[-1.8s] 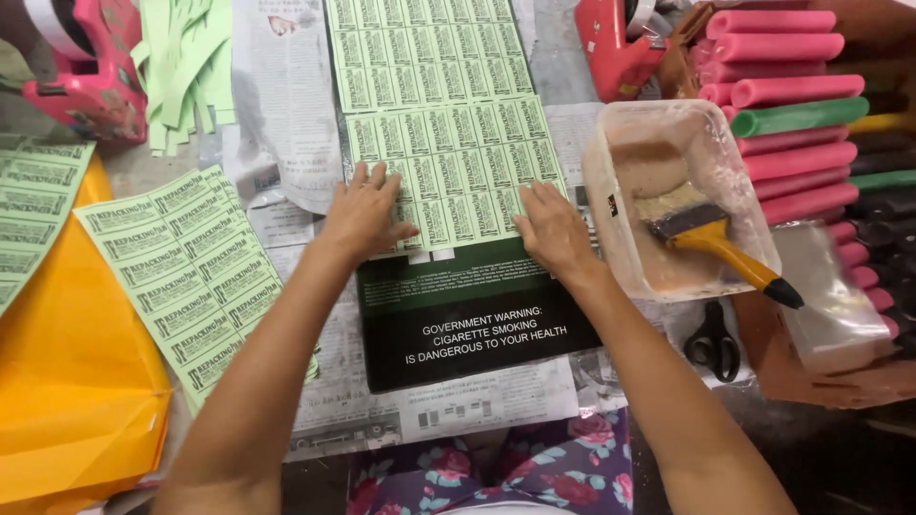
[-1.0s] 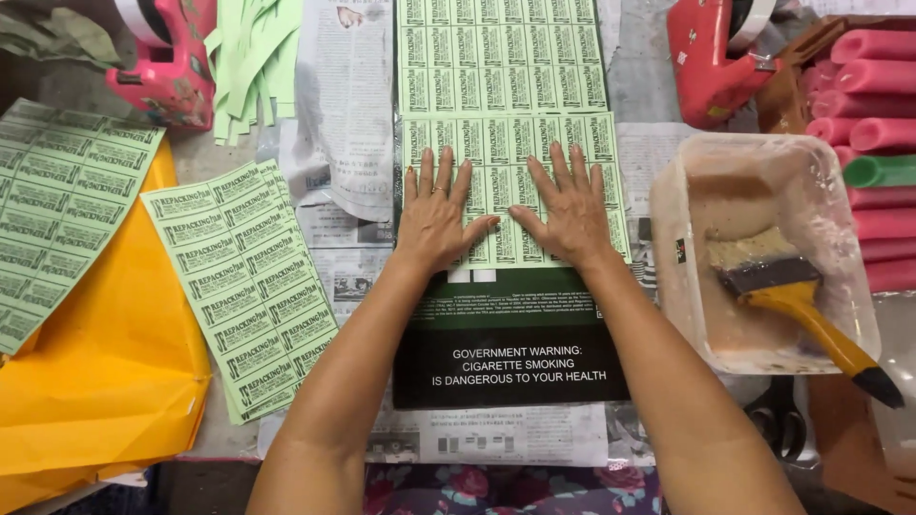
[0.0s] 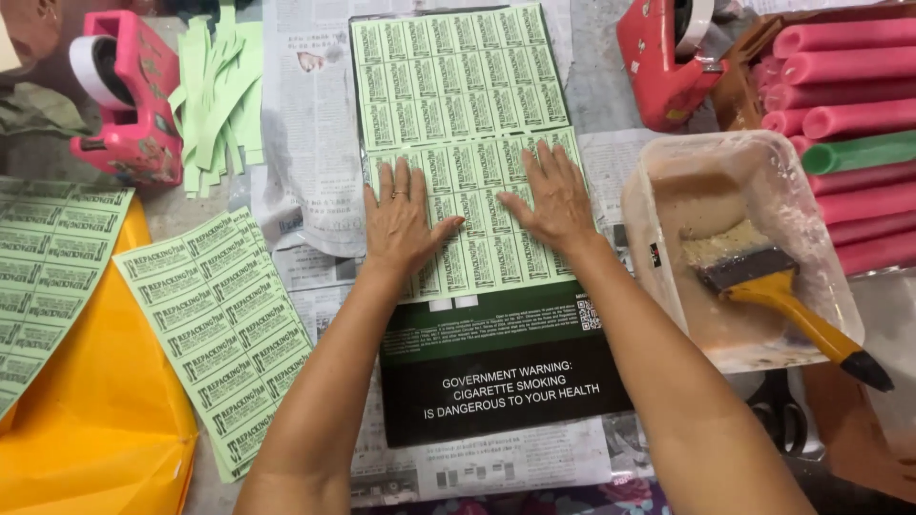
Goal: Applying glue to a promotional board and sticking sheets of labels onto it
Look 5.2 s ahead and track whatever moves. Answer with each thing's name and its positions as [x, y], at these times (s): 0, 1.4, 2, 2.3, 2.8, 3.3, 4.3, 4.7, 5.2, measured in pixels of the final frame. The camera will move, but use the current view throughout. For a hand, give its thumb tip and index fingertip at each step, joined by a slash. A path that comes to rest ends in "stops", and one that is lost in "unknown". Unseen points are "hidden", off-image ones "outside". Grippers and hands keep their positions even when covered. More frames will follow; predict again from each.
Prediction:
narrow green label sheet: [218, 329] [218, 329] [233, 332] [227, 335] [223, 340] [218, 346] [297, 361] [457, 394] [382, 379]
left hand: [465, 216]/[420, 170] [197, 389]/[175, 383] [349, 403]/[313, 387] [339, 396]/[316, 395] [291, 396]/[293, 401] [279, 415]/[283, 399] [286, 408]/[285, 392] [312, 413]/[321, 397] unknown
right hand: [495, 203]/[517, 158] [379, 288]/[393, 263] [347, 398]/[323, 381] [356, 414]/[335, 397] [339, 406]/[321, 388] [323, 390]/[323, 394] [394, 380]/[399, 351] [560, 389]/[560, 375] [516, 276]/[528, 231]

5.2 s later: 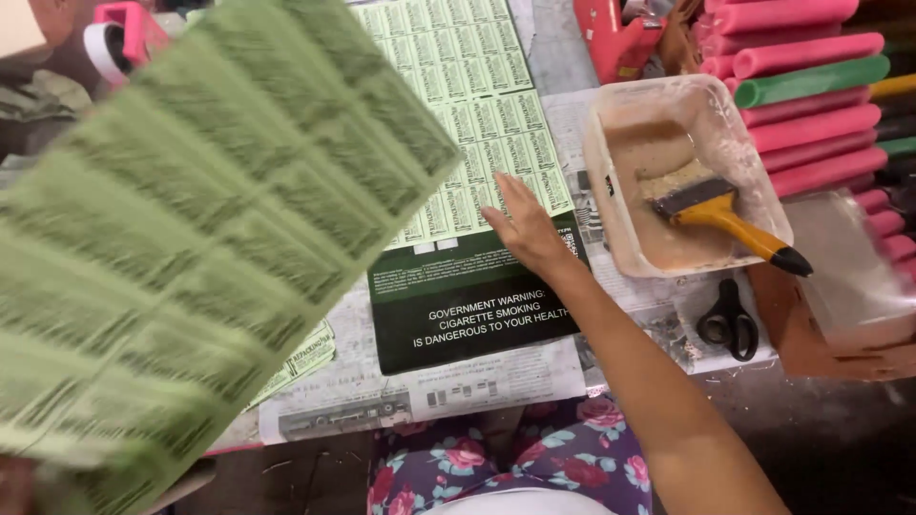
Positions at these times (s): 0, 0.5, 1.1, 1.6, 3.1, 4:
narrow green label sheet: [371, 305] [288, 282] [474, 302] [485, 283] stops
right hand: [488, 208]/[498, 172] [503, 224]/[540, 182] [654, 270]/[597, 262] [565, 282]/[583, 232] [498, 292]/[519, 248] [494, 295]/[517, 251]

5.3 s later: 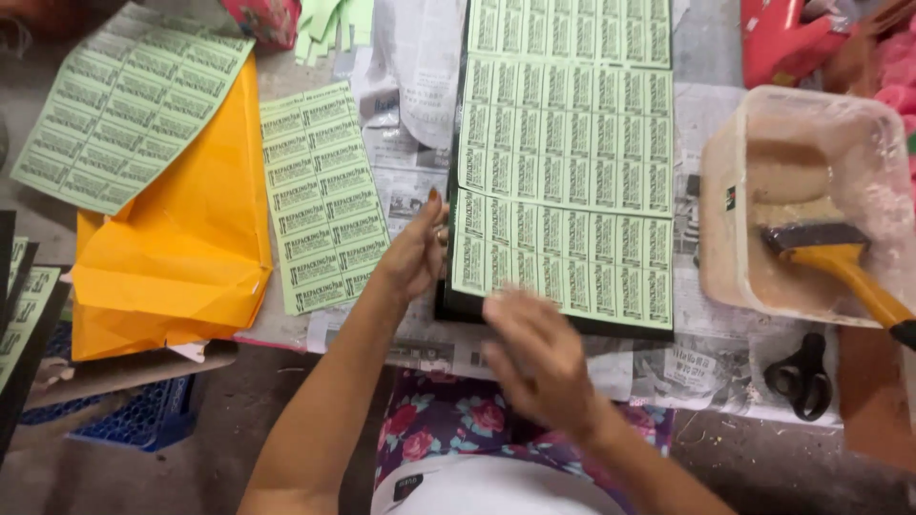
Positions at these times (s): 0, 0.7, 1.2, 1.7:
green promo board covered with labels: [565, 136] [538, 136] hidden hidden
narrow green label sheet: [563, 263] [542, 276] hidden hidden
left hand: [438, 197]/[467, 213] [430, 129]/[438, 75] unknown
right hand: [489, 341]/[488, 309] [592, 355]/[604, 374] [538, 350]/[530, 305] [854, 354]/[858, 332]

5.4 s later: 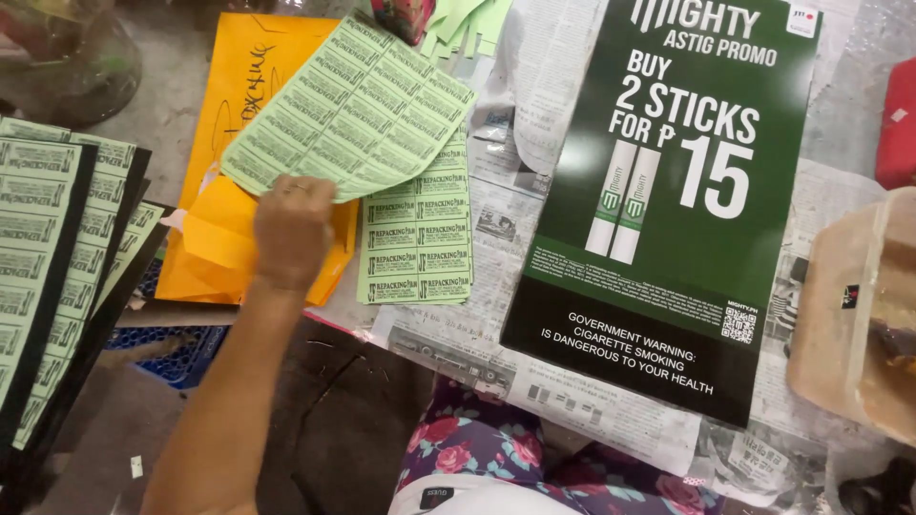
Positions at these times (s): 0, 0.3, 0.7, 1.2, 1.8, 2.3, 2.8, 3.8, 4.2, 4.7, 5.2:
wide green label sheet: [348, 114] [336, 128] [327, 145] stops
glue brush with yellow handle: [895, 340] [895, 340] outside outside outside [703, 98] [650, 20] [706, 16] [785, 35] [770, 202] outside
left hand: [311, 206]/[323, 207] [294, 234]/[298, 191] [499, 291]/[504, 241] [540, 241]/[541, 207] [551, 241]/[551, 191] [544, 239]/[552, 196] [544, 236]/[552, 193] [545, 236]/[552, 192] [543, 240]/[550, 193] [545, 237]/[553, 194] [535, 245]/[537, 208]

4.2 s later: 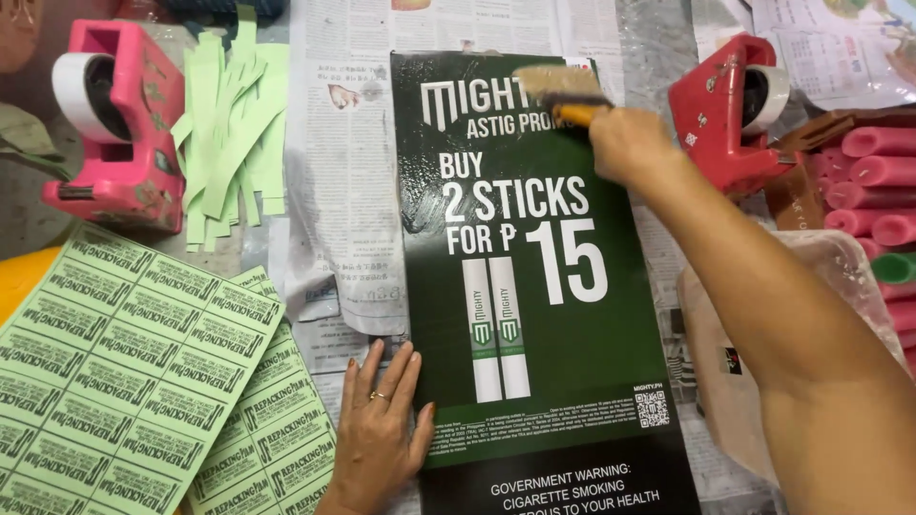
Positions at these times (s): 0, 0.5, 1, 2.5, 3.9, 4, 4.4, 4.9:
glue brush with yellow handle: [580, 112] [629, 298] [828, 342] [483, 216] [611, 324] [595, 252] [583, 163] [622, 354]
left hand: [434, 408]/[419, 354] [434, 405]/[422, 355] [428, 404]/[413, 360] outside/[438, 481] outside/[440, 509] stops
right hand: [606, 138]/[604, 124] [690, 328]/[664, 287] [868, 395]/[856, 384] [512, 247]/[504, 247] [630, 346]/[627, 347] [610, 286]/[602, 287] [605, 208]/[604, 207] [661, 392]/[647, 374]

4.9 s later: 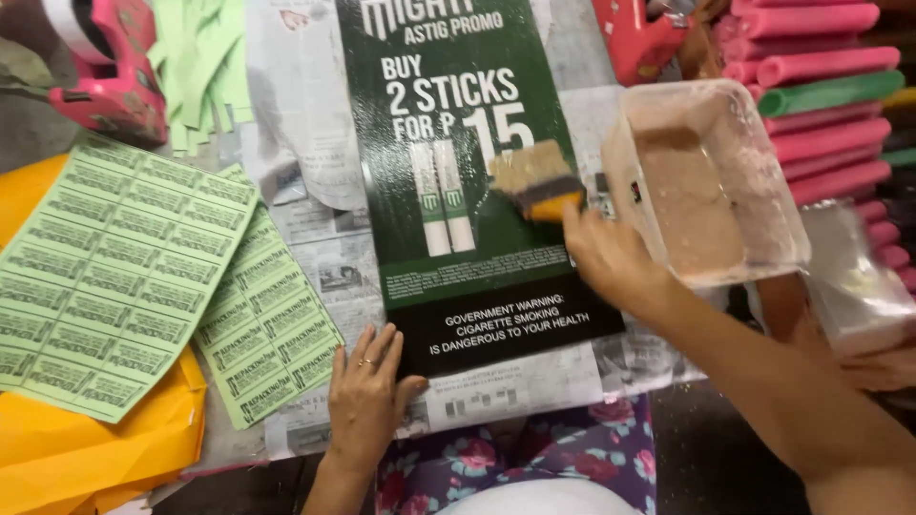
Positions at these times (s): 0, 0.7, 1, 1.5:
glue brush with yellow handle: [552, 206] [494, 299] [466, 337] [583, 335]
left hand: [427, 379]/[402, 334] [424, 379]/[397, 350] [409, 378]/[383, 364] [410, 386]/[391, 368]
right hand: [585, 230]/[575, 220] [534, 325]/[511, 299] [521, 337]/[482, 322] [638, 348]/[604, 332]

